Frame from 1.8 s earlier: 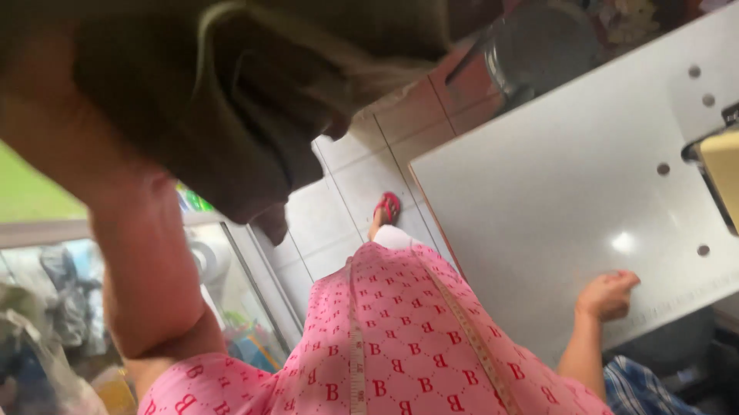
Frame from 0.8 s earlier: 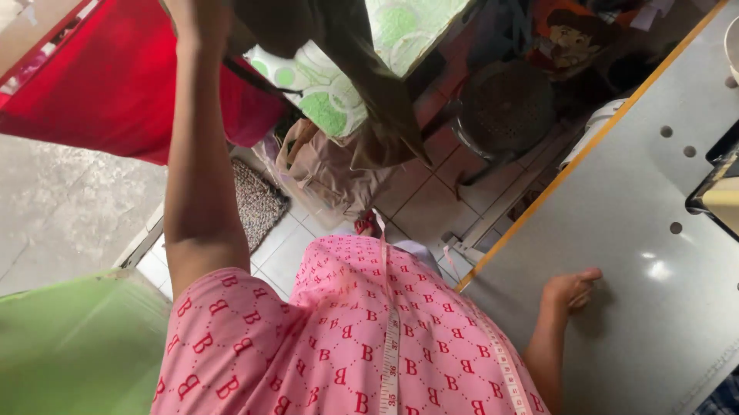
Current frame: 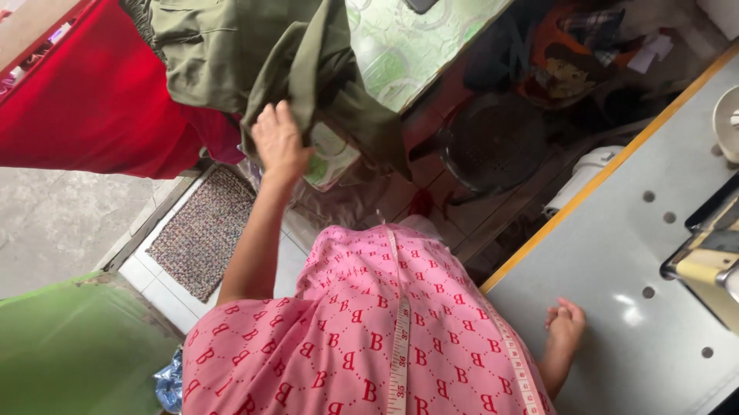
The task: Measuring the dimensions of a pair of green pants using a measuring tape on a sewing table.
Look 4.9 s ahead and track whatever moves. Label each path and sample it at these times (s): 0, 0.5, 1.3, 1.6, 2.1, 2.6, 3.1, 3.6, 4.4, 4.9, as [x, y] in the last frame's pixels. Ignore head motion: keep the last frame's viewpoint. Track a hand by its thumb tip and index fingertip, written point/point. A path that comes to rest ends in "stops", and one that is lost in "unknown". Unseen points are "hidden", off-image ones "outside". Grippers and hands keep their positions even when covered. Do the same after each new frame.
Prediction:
olive green pants: [277, 63] [307, 50] [312, 44] [309, 39] [284, 26] [266, 29] [266, 14] outside [263, 30] [260, 28]
left hand: [316, 150]/[287, 108] [388, 37]/[371, 13] [395, 69]/[397, 71] [350, 7]/outside [305, 91]/[306, 53] [289, 91]/[279, 48] [328, 65]/[338, 51] [261, 59]/[277, 34] [260, 114]/[244, 79] [344, 74]/[342, 65]
right hand: [564, 310]/[564, 299] [492, 135]/[490, 127] [460, 123]/[459, 117] [450, 98]/[448, 110] [484, 7]/outside [437, 68]/[446, 61] [455, 5]/outside outside [445, 70]/[451, 44] [434, 74]/[433, 66]

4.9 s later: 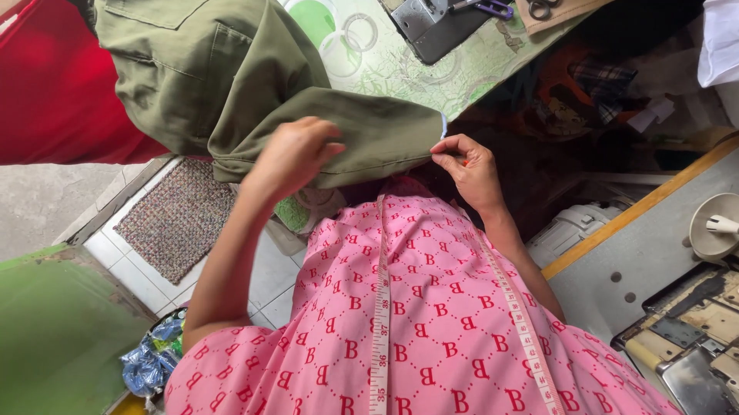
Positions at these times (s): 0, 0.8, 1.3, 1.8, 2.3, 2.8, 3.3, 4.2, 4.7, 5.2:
olive green pants: [248, 92] [250, 95] [246, 94] [245, 97] [246, 94] [255, 92] [253, 94] [269, 95] [263, 88] [260, 92]
orange tailor's chalk: hidden hidden [480, 136] [472, 140] hidden hidden hidden [519, 164] hidden hidden
left hand: [337, 149]/[337, 140] [387, 109]/[379, 90] [407, 132]/[412, 103] [404, 127]/[406, 114] [413, 119]/[420, 115] [392, 157]/[404, 158] [430, 198]/[456, 187] [394, 111]/[394, 105] [366, 73]/[374, 75] [386, 120]/[388, 98]
right hand: [433, 157]/[434, 149] [452, 117]/[459, 112] [439, 130]/[443, 110] [429, 136]/[433, 116] [423, 147]/[428, 143] [461, 170]/[464, 163] [459, 172]/[456, 161] [467, 162]/[473, 143] [464, 146]/[471, 138] [465, 150]/[471, 142]

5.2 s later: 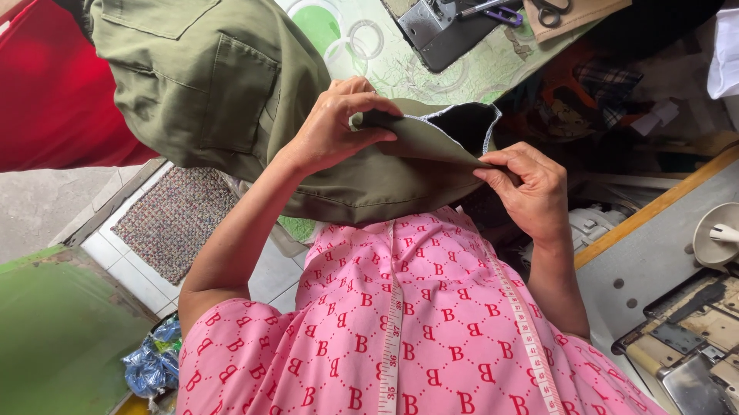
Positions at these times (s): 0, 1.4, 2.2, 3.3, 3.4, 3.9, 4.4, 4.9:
olive green pants: [266, 110] [270, 95] [257, 103] [295, 60] [295, 62] [304, 71] [325, 106] [344, 130]
pink measuring tape: [518, 317] [518, 317] [518, 317] [518, 317] [518, 317] [576, 148] [587, 177] [560, 171]
left hand: [395, 137]/[398, 116] [354, 220]/[361, 183] [287, 173]/[308, 155] [412, 103]/[407, 62] [412, 102]/[403, 61] [429, 107]/[402, 66] [419, 139]/[409, 98] [456, 127]/[467, 130]
right hand: [476, 168]/[482, 160] [507, 164]/[515, 154] [461, 127]/[462, 117] [466, 120]/[464, 109] [488, 128]/[488, 129] [458, 139]/[458, 144] [464, 163]/[456, 156] [471, 158]/[466, 148]

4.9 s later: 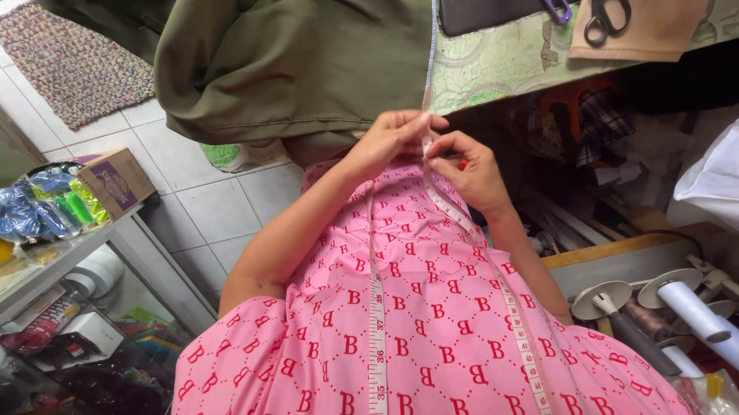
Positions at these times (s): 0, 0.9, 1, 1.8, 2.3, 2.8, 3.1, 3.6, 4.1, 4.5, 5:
olive green pants: [283, 63] [283, 63] [283, 63] [293, 91] [288, 82] [288, 81] [290, 81] [284, 80] [277, 80] [277, 80] [281, 75]
pink measuring tape: [497, 277] [498, 257] [508, 248] [515, 236] [518, 231] [515, 227] [516, 228] [498, 229] [493, 222] [491, 221] [494, 227]
orange tailor's chalk: hidden hidden hidden hidden hidden hidden hidden [474, 48] [419, 71] [418, 70] hidden
left hand: [433, 122]/[444, 128] [419, 112]/[418, 108] [403, 104]/[403, 104] [401, 129]/[408, 118] [412, 114]/[421, 89] [428, 112]/[422, 82] [430, 116]/[421, 82] [434, 119]/[421, 82] [424, 114]/[424, 85] [424, 112]/[426, 84] [434, 116]/[423, 84]
right hand: [434, 161]/[433, 149] [438, 128]/[433, 123] [443, 115]/[440, 113] [447, 84]/[442, 87] [451, 78]/[446, 81] [450, 76]/[446, 80] [451, 77]/[445, 80] [472, 57]/[459, 34] [419, 71]/[415, 69] [419, 69]/[414, 67] [450, 56]/[459, 55]

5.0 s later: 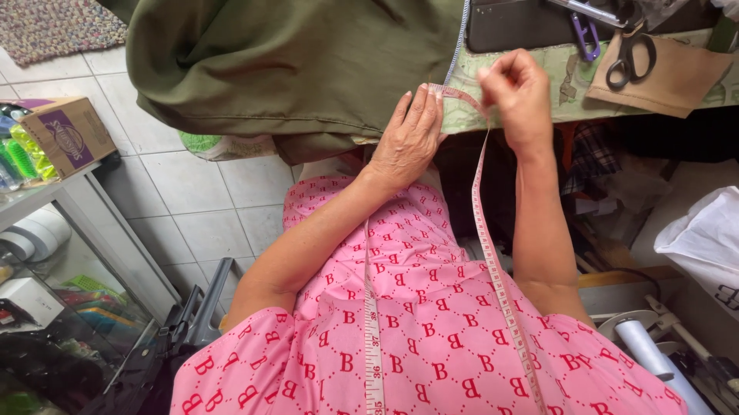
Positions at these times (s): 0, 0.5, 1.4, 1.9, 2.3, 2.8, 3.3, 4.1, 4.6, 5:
olive green pants: [294, 69] [288, 56] [280, 69] [278, 73] [280, 72] [281, 70] [280, 74] [281, 62] [273, 63] [263, 65]
pink measuring tape: [491, 259] [477, 251] [501, 244] [504, 245] [501, 245] [485, 245] [498, 243] [489, 244] [472, 242] [497, 241]
orange tailor's chalk: hidden hidden hidden hidden hidden [450, 55] [448, 53] [494, 84] [519, 78] hidden
left hand: [446, 132]/[441, 97] [451, 59]/[455, 2] [415, 87]/[427, 78] [406, 91]/[435, 67] [407, 91]/[435, 66] [410, 91]/[433, 67] [411, 90]/[432, 66] [421, 73]/[434, 66] [447, 69]/[454, 18] [444, 82]/[449, 45]
right hand: [476, 73]/[487, 75] [468, 101]/[470, 99] [457, 69]/[459, 71] [469, 70]/[463, 72] [468, 65]/[464, 66] [444, 51]/[451, 52] [443, 51]/[442, 53] [462, 80]/[474, 74] [494, 72]/[499, 68] [483, 44]/[481, 49]

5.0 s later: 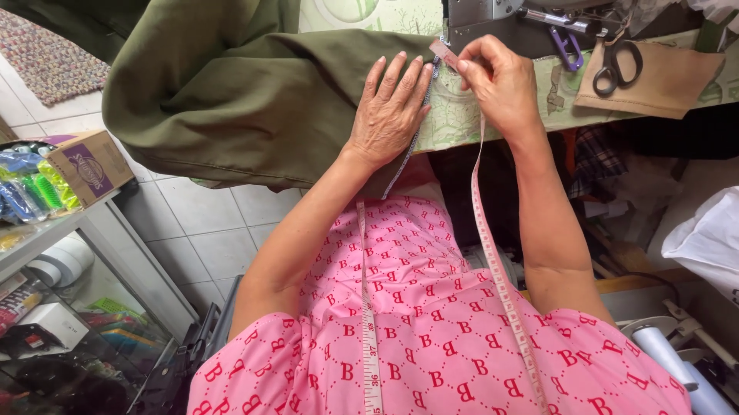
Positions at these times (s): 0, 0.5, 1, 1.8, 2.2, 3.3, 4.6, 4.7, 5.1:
olive green pants: [254, 98] [255, 97] [253, 96] [253, 99] [253, 105] [262, 103] [272, 115] [291, 111] [242, 122]
pink measuring tape: [491, 254] [497, 246] [502, 246] [495, 248] [487, 248] [488, 256] [482, 346] stops
orange tailor's chalk: hidden hidden hidden [442, 50] [438, 42] [525, 38] [525, 52] stops
left hand: [430, 100]/[430, 66] [427, 91]/[433, 65] [428, 95]/[426, 58] [426, 90]/[425, 57] [426, 87]/[424, 56] [424, 91]/[426, 57] [321, 156]/[324, 154] [274, 139]/[281, 140] [62, 84]/[18, 81]
right hand: [463, 63]/[461, 68] [456, 59]/[454, 64] [456, 58]/[456, 59] [438, 39]/[444, 40] [432, 38]/[432, 35] [518, 30]/[520, 27] [406, 153]/[389, 132] [430, 137]/[418, 129] [468, 126]/[459, 104]

